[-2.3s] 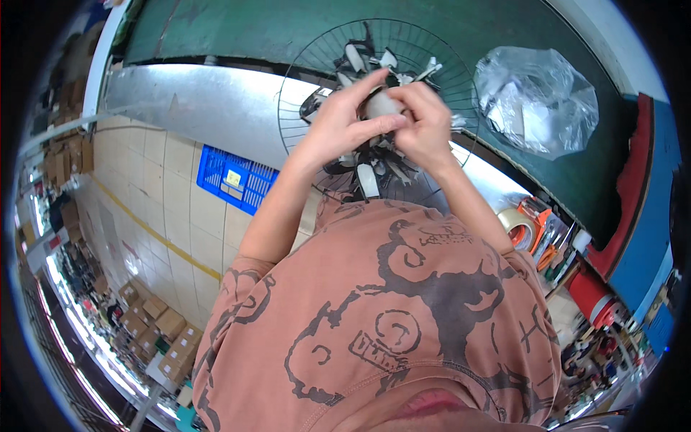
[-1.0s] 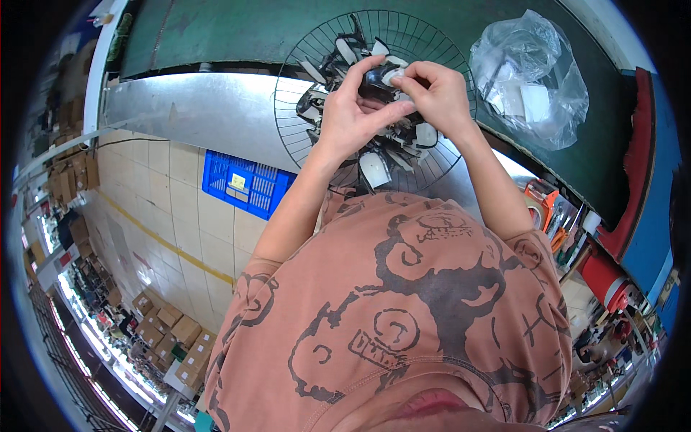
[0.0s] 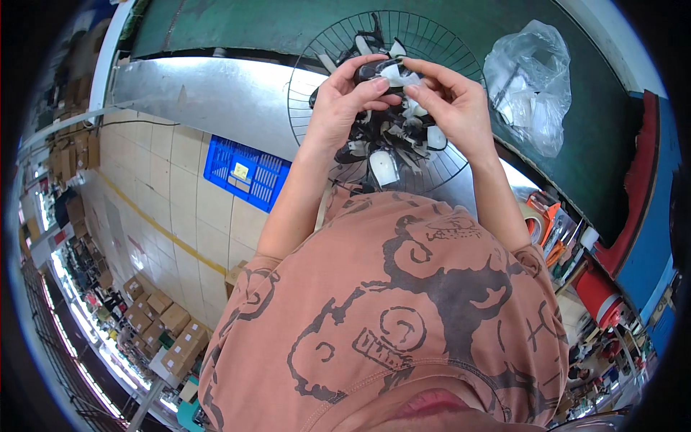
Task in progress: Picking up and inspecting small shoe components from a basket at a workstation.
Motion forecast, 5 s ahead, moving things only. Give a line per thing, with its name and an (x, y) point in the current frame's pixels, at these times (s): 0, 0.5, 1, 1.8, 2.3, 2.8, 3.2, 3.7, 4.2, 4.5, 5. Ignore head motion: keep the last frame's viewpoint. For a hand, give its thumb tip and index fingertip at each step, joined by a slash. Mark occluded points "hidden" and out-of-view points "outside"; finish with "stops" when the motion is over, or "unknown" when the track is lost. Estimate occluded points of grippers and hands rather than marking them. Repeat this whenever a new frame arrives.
black and white shoe heel piece: (381, 73) (386, 79) (386, 90) (412, 88) (413, 87) (404, 85) (397, 78) (359, 37) (388, 63) (387, 72) (346, 72)
left hand: (382, 79)/(383, 60) (399, 84)/(391, 67) (377, 85)/(384, 75) (411, 117)/(398, 89) (409, 85)/(406, 58) (382, 64)/(400, 68) (417, 88)/(398, 76) (353, 28)/(352, 31) (368, 47)/(376, 49) (394, 61)/(391, 59) (338, 62)/(340, 51)
right hand: (413, 90)/(409, 68) (414, 74)/(416, 75) (417, 103)/(413, 104) (458, 85)/(460, 80) (427, 95)/(422, 94) (420, 95)/(422, 98) (420, 88)/(427, 87) (431, 78)/(432, 81) (415, 78)/(415, 58) (406, 73)/(408, 69) (471, 57)/(475, 60)

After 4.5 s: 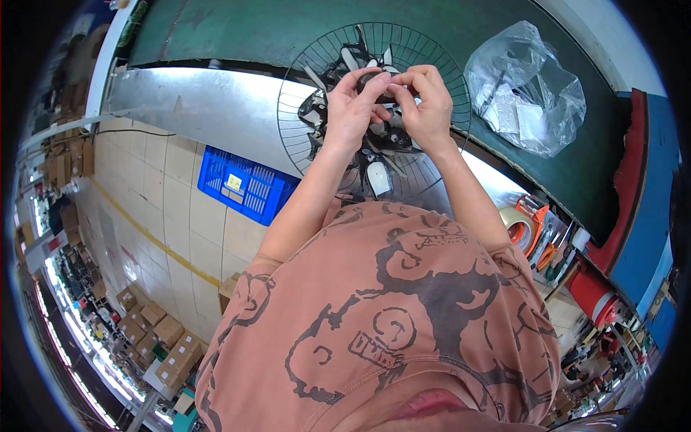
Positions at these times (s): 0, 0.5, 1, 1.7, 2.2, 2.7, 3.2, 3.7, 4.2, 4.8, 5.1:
black and white shoe heel piece: (376, 84) (336, 85) (299, 99) (303, 64) (309, 99) (329, 103) (348, 140) (345, 139) (353, 121) (362, 124) (367, 130)
black and white shoe heel piece: hidden hidden hidden hidden hidden (370, 74) (359, 118) (342, 101) (339, 95) (351, 104) (357, 108)
black and white shoe heel piece: hidden hidden hidden hidden (352, 54) (397, 65) (397, 117) (420, 125) (398, 131) (402, 130) (405, 132)
left hand: (382, 73)/(380, 72) (329, 75)/(331, 64) (311, 96)/(308, 73) (306, 73)/(289, 65) (290, 96)/(312, 91) (299, 94)/(330, 93) (321, 97)/(367, 104) (337, 143)/(339, 80) (350, 121)/(336, 81) (374, 148)/(348, 84) (382, 153)/(352, 84)
right hand: (394, 85)/(395, 80) (456, 67)/(460, 70) (410, 199)/(398, 181) (367, 52)/(356, 34) (352, 63)/(340, 42) (394, 75)/(400, 37) (398, 127)/(400, 93) (434, 100)/(406, 101) (402, 117)/(380, 113) (412, 115)/(389, 112) (414, 117)/(392, 115)

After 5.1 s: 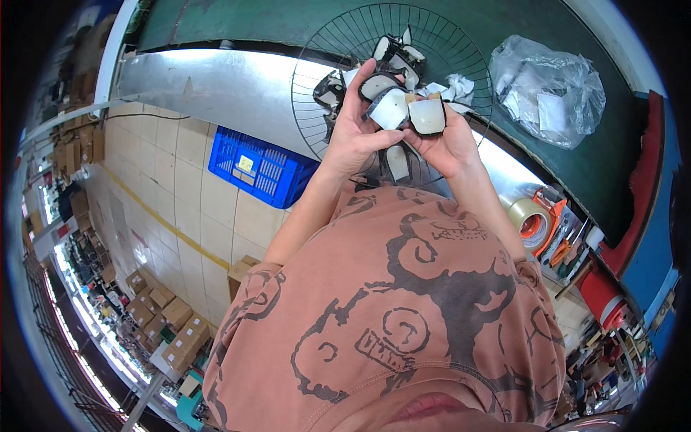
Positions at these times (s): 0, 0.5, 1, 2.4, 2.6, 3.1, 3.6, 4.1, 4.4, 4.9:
black and white shoe heel piece: (389, 110) (397, 114) (398, 110) hidden (474, 39) (498, 49) stops
black and white shoe heel piece: (378, 87) (378, 94) (377, 93) (297, 100) (308, 108) (292, 103) (336, 108) (371, 112) (348, 130) (352, 128)
black and white shoe heel piece: (426, 116) (431, 115) (432, 111) (488, 168) stops
black and white shoe heel piece: hidden hidden hidden (411, 52) (411, 52) (411, 52) (401, 46) (402, 66) (495, 103) (497, 88)
left hand: (404, 134)/(373, 63) (417, 142)/(377, 69) (415, 137)/(375, 78) (307, 95)/(295, 86) (318, 102)/(302, 96) (305, 94)/(294, 92) (319, 99)/(335, 97) (357, 94)/(377, 90) (332, 101)/(358, 95) (335, 100)/(359, 95)
right hand: (435, 100)/(413, 98) (443, 95)/(420, 94) (441, 95)/(417, 94) (510, 69)/(509, 64) (472, 33)/(472, 26) (424, 28)/(413, 15) (419, 39)/(417, 43) (423, 56)/(419, 60) (514, 98)/(509, 95) (509, 90)/(507, 89)

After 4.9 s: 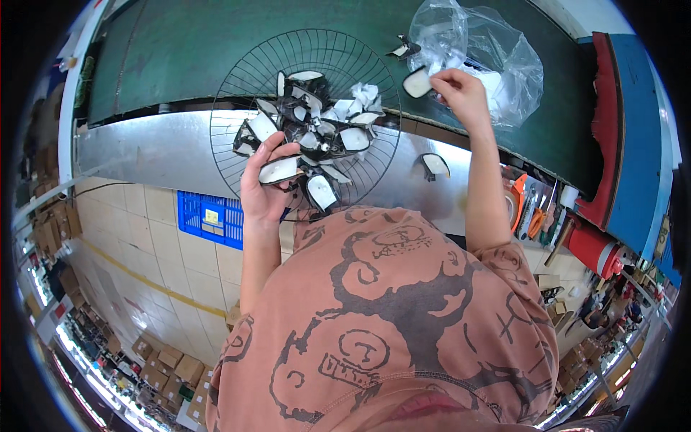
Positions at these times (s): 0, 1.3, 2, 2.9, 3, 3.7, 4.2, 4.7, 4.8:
black and white shoe heel piece: (281, 170) (280, 174) (283, 172) (309, 166) (309, 166) (290, 179) (283, 184) (321, 194) (330, 191)
black and white shoe heel piece: (419, 82) (402, 43) (397, 57) stops
black and white shoe heel piece: (306, 79) (306, 79) (292, 79) (302, 131) (304, 132) (428, 145) (406, 175) stops
black and white shoe heel piece: (365, 119) (365, 119) (365, 119) (365, 119) (365, 119) (365, 119) (365, 119) (352, 141) (350, 144)
left hand: (257, 148)/(280, 135) (259, 153)/(279, 141) (266, 157)/(275, 141) (302, 138)/(311, 125) (306, 141)/(309, 126) (258, 145)/(300, 137) (256, 152)/(284, 140) (319, 148)/(336, 130) (335, 151)/(342, 126)
right hand: (433, 80)/(432, 79) (412, 38)/(410, 40) (310, 74)/(305, 66) (335, 126)/(317, 115) (336, 127)/(321, 109) (434, 140)/(430, 127) (395, 120)/(390, 113) (377, 140)/(363, 137) (373, 144)/(365, 140)

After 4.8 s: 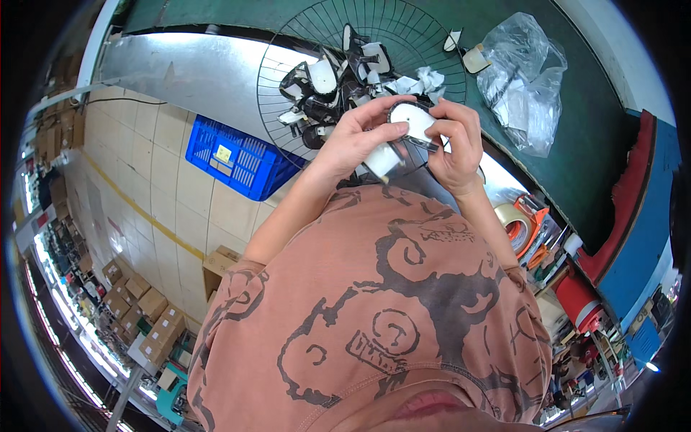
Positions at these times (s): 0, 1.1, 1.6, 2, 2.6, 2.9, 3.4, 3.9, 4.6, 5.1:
black and white shoe heel piece: (381, 160) (347, 146) (368, 166) (351, 164) (352, 158) (360, 155) (361, 150) (347, 165) (340, 187) (354, 167)
black and white shoe heel piece: (413, 122) (352, 117) (379, 141) (370, 139) (374, 133) (373, 137) (372, 143) (372, 148) (375, 151) (377, 152)
black and white shoe heel piece: hidden (402, 121) (404, 118) (358, 121) (353, 134) hidden hidden hidden hidden hidden
black and white shoe heel piece: hidden hidden hidden hidden (417, 98) (394, 109) (376, 102) (359, 124) (357, 149) (381, 125)
left hand: (402, 123)/(411, 103) (342, 102)/(354, 94) (385, 120)/(391, 125) (358, 112)/(376, 105) (338, 107)/(349, 132) (373, 111)/(385, 99) (368, 109)/(377, 107) (344, 126)/(365, 115) (344, 150)/(368, 144) (367, 125)/(379, 122)
right hand: (436, 130)/(435, 124) (416, 113)/(411, 98) (420, 113)/(412, 88) (422, 91)/(411, 74) (437, 110)/(432, 101) (422, 121)/(413, 113) (404, 109)/(400, 96) (386, 124)/(385, 126) (406, 108)/(401, 98) (405, 120)/(393, 97)

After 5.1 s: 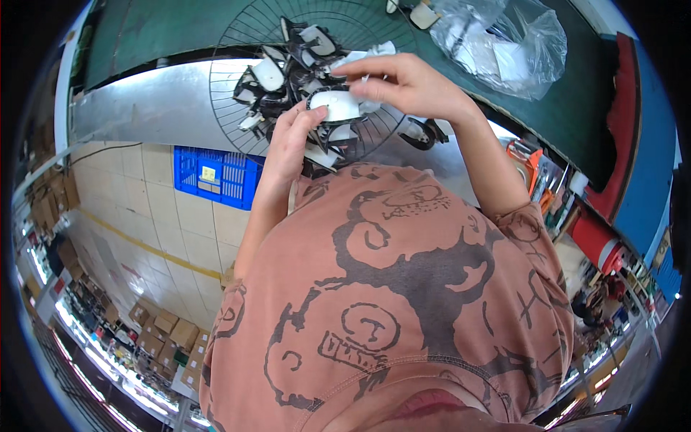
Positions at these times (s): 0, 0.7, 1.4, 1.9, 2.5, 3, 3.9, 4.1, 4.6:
black and white shoe heel piece: (320, 156) (296, 136) (296, 137) (299, 142) (316, 122) (318, 147) (323, 155) (316, 168) hidden
black and white shoe heel piece: (341, 134) (310, 102) (292, 108) (300, 108) hidden hidden hidden hidden hidden
black and white shoe heel piece: hidden (272, 109) (259, 134) (284, 126) hidden hidden hidden hidden hidden
black and white shoe heel piece: (335, 106) (423, 111) (406, 119) stops
black and white shoe heel piece: (317, 41) (317, 41) (317, 41) (324, 31) (322, 76) (338, 120) (352, 139) (343, 153) (342, 189)
left hand: (320, 110)/(335, 103) (241, 88)/(300, 80) (244, 115)/(265, 96) (263, 107)/(291, 111) (302, 90)/(316, 90) (327, 133)/(324, 112) (339, 152)/(336, 133) (324, 151)/(333, 139) (335, 193)/(353, 159)
right hand: (357, 94)/(339, 74) (437, 112)/(433, 104) (339, 31)/(328, 19) (333, 14)/(333, 16) (332, 64)/(332, 67) (354, 108)/(349, 104) (357, 124)/(354, 125) (360, 142)/(353, 141) (367, 195)/(359, 187)

